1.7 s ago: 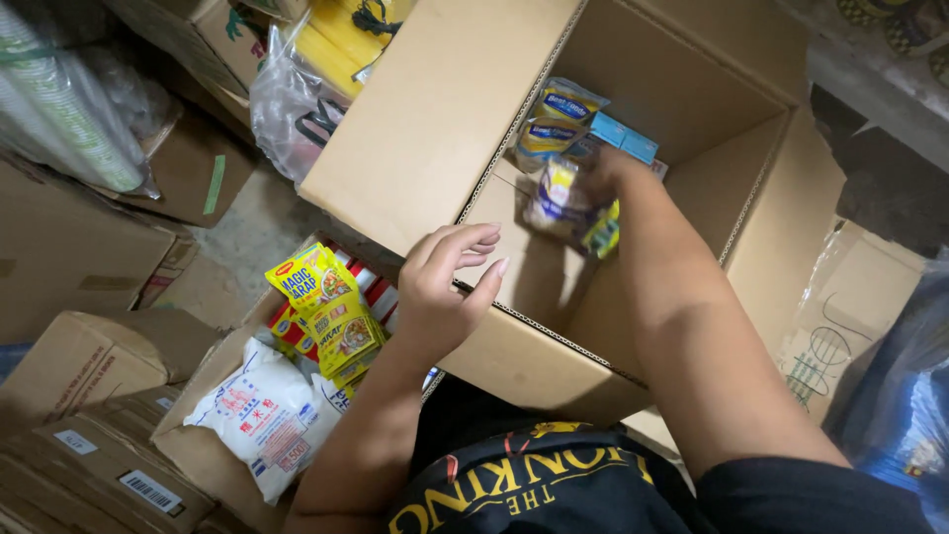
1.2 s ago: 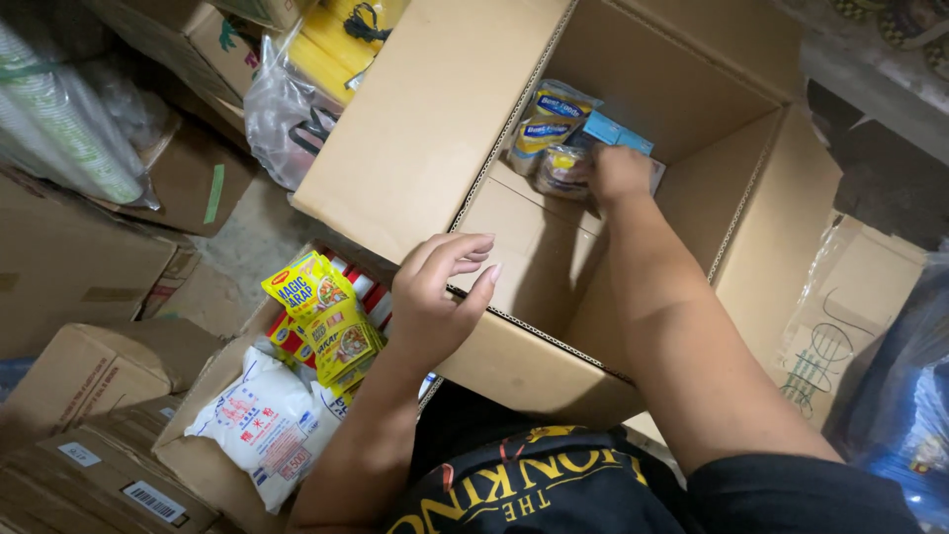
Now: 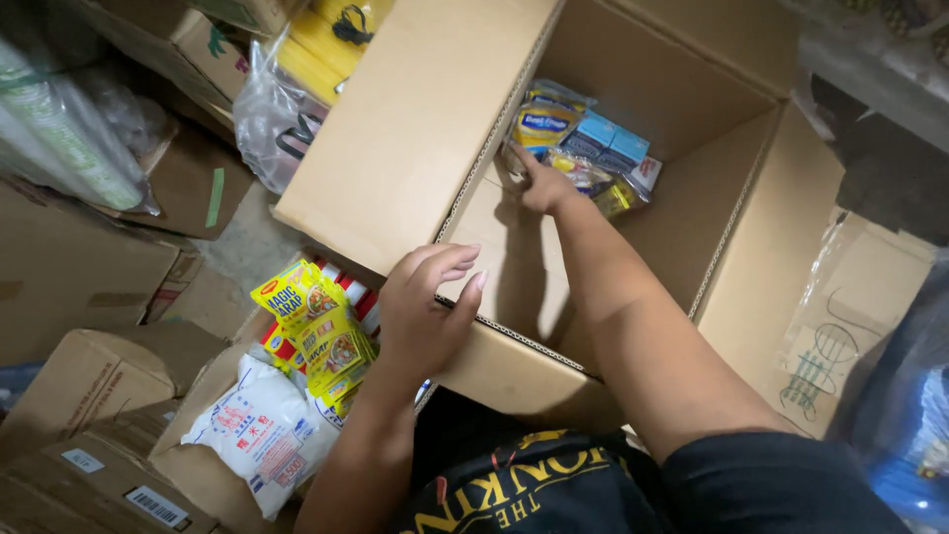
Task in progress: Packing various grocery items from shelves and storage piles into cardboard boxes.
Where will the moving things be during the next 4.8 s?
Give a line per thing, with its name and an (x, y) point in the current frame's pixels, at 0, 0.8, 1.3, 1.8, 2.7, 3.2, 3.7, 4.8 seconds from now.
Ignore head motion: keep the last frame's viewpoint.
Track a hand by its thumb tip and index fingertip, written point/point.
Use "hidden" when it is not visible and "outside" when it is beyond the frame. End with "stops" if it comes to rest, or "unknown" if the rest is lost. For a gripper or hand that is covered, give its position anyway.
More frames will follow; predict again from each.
yellow Magic Sarap sachet bundle: (317, 329) (317, 329) (317, 329) (336, 329) (167, 462) (599, 187) (528, 217) (518, 200)
left hand: (481, 279)/(473, 248) (483, 274)/(475, 247) (364, 288)/(345, 261) (302, 355)/(307, 355) (150, 454)/(152, 371) (485, 327)/(445, 250) (500, 293)/(494, 253) (487, 280)/(484, 251)
right hand: (521, 199)/(514, 142) (525, 200)/(512, 161) (507, 176)/(523, 147) (274, 358)/(265, 270) (188, 472)/(177, 318) (617, 112)/(593, 89) (521, 224)/(533, 146) (541, 194)/(538, 169)

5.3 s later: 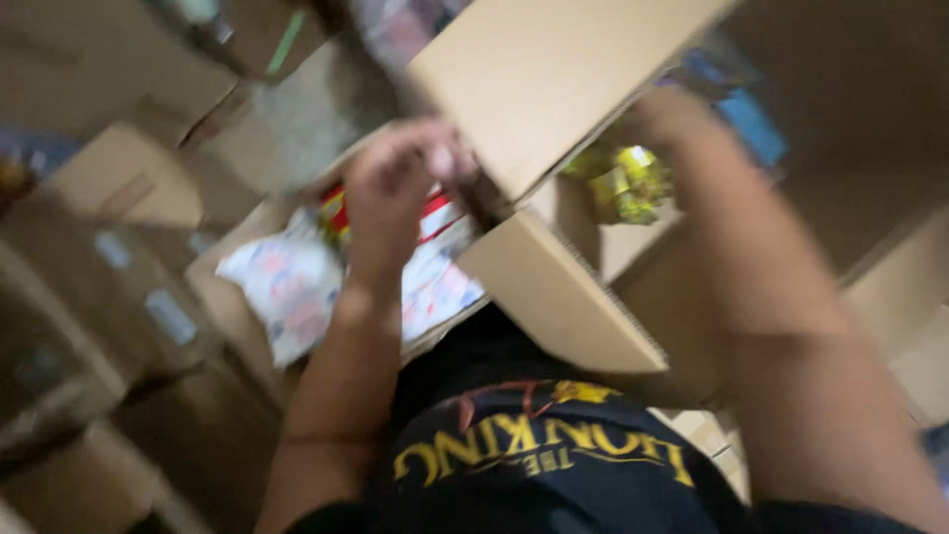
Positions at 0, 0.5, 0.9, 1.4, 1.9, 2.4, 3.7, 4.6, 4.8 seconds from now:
white rice flour bag: (285, 285) (285, 285) (307, 285) (305, 289) (273, 276) (262, 218) (329, 175) (361, 186) (526, 138)
white rice flour bag: (436, 289) (436, 289) (436, 289) (411, 287) (345, 313) (316, 307) (665, 206) (559, 218) (559, 218)
left hand: (444, 165)/(444, 142) (281, 251)/(260, 236) (302, 269)/(231, 262) (274, 262)/(231, 262) (264, 284)/(251, 263) (203, 299)/(271, 240) (196, 204)/(257, 126) (227, 196)/(300, 142) (401, 128)/(481, 97)

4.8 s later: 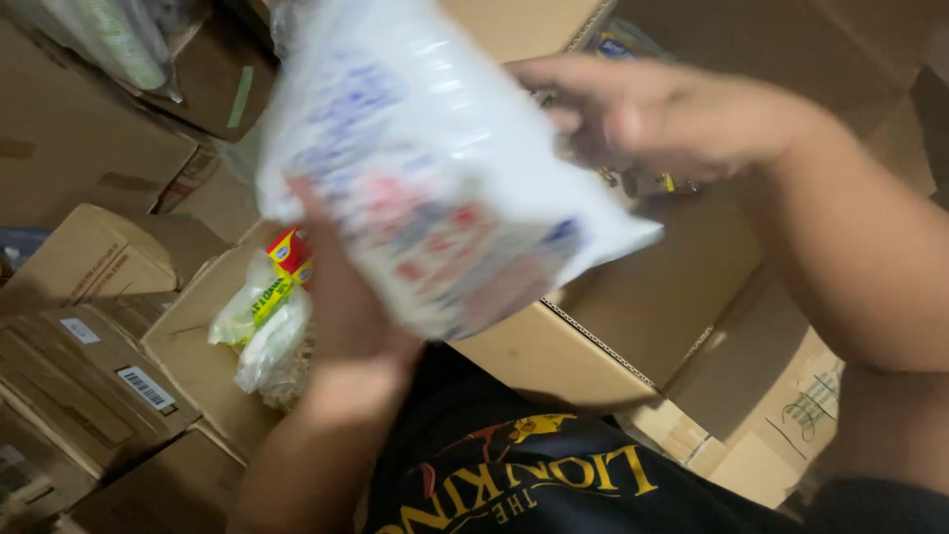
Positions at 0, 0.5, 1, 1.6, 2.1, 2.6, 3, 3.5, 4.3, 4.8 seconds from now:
white rice flour bag: (437, 171) (658, 174) (519, 236) (536, 238) (558, 262) stops
clear bag of sunflower seeds: (366, 379) (366, 379) (366, 379) (366, 379) (366, 379) (366, 379) (396, 339) (355, 379) hidden (634, 165)
left hand: (301, 187)/(388, 134) (437, 212)/(435, 162) (464, 254)/(463, 218) (443, 254)/(444, 227) (279, 291)/(259, 269) (327, 311)/(315, 288) (401, 313)/(400, 304) (380, 323)/(367, 316) (160, 362)/(119, 357) (484, 170)/(470, 143)
right hand: (614, 121)/(511, 88) (646, 149)/(632, 137) (492, 197)/(518, 173) (502, 208)/(521, 193) (434, 310)/(437, 261) (419, 323)/(438, 289) (413, 323)/(415, 286) (408, 361)/(386, 334) (441, 322)/(405, 181) (739, 117)/(662, 43)

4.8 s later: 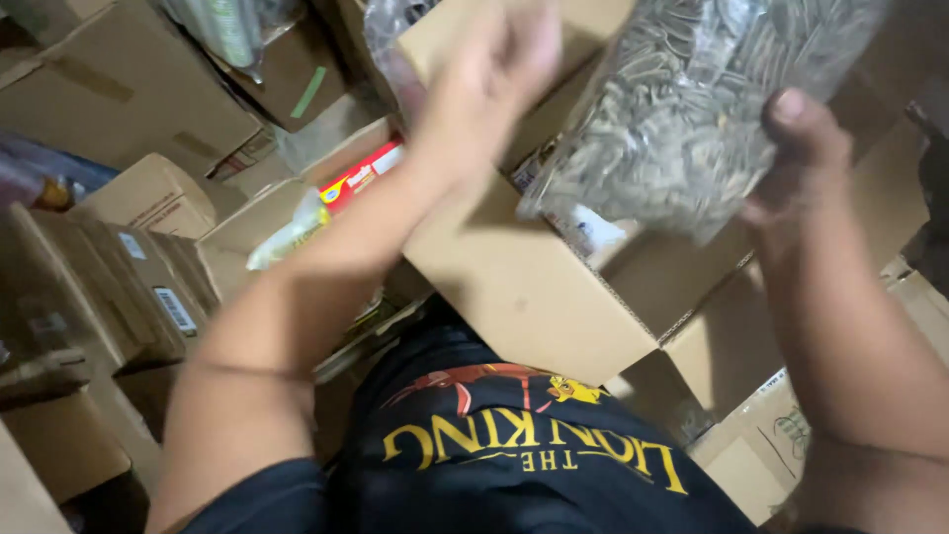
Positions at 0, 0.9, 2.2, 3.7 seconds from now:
clear bag of sunflower seeds: (697, 111) (642, 201) (605, 176) (616, 198)
bags of Jolly Nuts and mixed nuts: (339, 313) (339, 313) (339, 313) (325, 342)
left hand: (566, 114)/(558, 93) (563, 278)/(547, 251) (568, 275)/(552, 253) (353, 322)/(338, 295)
right hand: (781, 108)/(725, 57) (631, 203)/(637, 186) (554, 180)/(596, 124) (399, 248)/(406, 222)

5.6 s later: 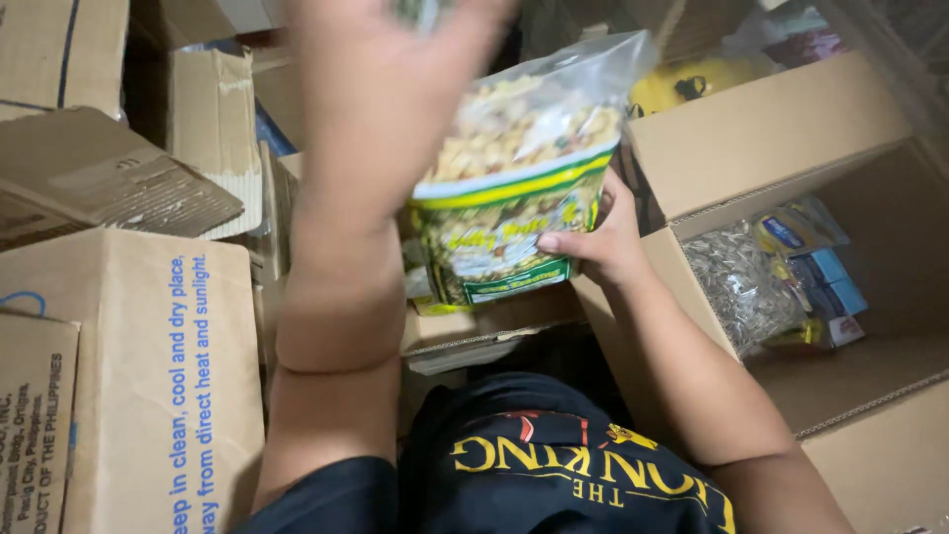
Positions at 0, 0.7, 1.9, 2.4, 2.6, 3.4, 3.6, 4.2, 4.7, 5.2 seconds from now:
bags of Jolly Nuts and mixed nuts: (512, 193) (685, 182) (859, 264) (772, 222) (774, 222) (882, 337) (789, 343) (680, 361) (700, 344) (751, 337)
right hand: (541, 247)/(558, 167) (744, 192)/(697, 174) (857, 244)/(762, 193) (843, 235)/(856, 199) (862, 260)/(903, 208) (909, 342)/outside (824, 345)/(830, 297) (715, 331)/(702, 332) (702, 289)/(718, 276) (748, 282)/(770, 300)

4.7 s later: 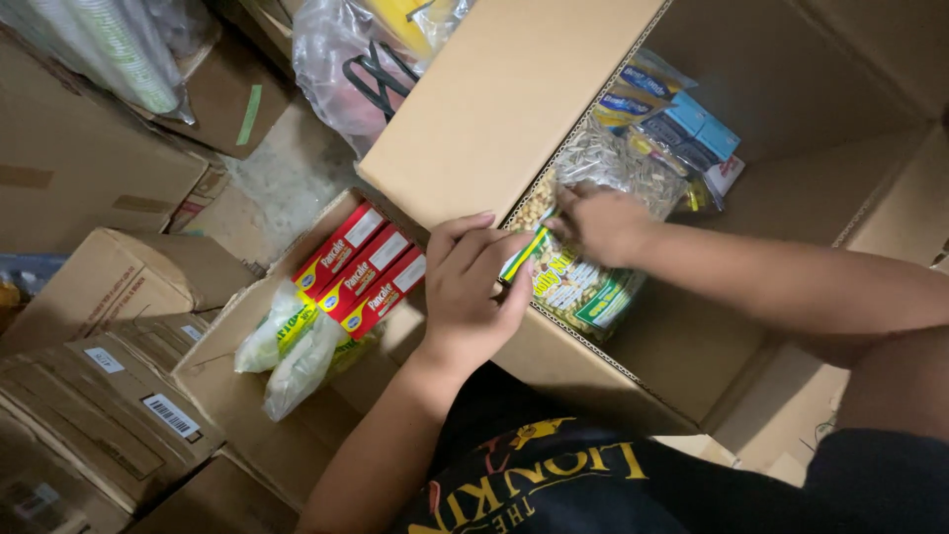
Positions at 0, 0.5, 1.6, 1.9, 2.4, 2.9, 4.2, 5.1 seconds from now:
bags of Jolly Nuts and mixed nuts: (578, 274) (616, 260) (616, 260) (616, 260) (616, 260) (616, 260) (590, 250) (577, 256)
white packet with yellow-green label: (304, 366) (304, 366) (340, 346) (305, 416) outside (857, 235) (749, 316) (694, 308)
left hand: (524, 261)/(528, 237) (405, 283)/(397, 272) (327, 341)/(325, 335) (298, 388)/(296, 383) outside/(438, 484) (733, 286)/(713, 270) (622, 252)/(661, 213) (620, 249)/(644, 230)
right hand: (549, 224)/(560, 190) (575, 244)/(610, 235) (362, 380)/(351, 361) (347, 425)/(280, 374) (650, 377)/(606, 317) unknown

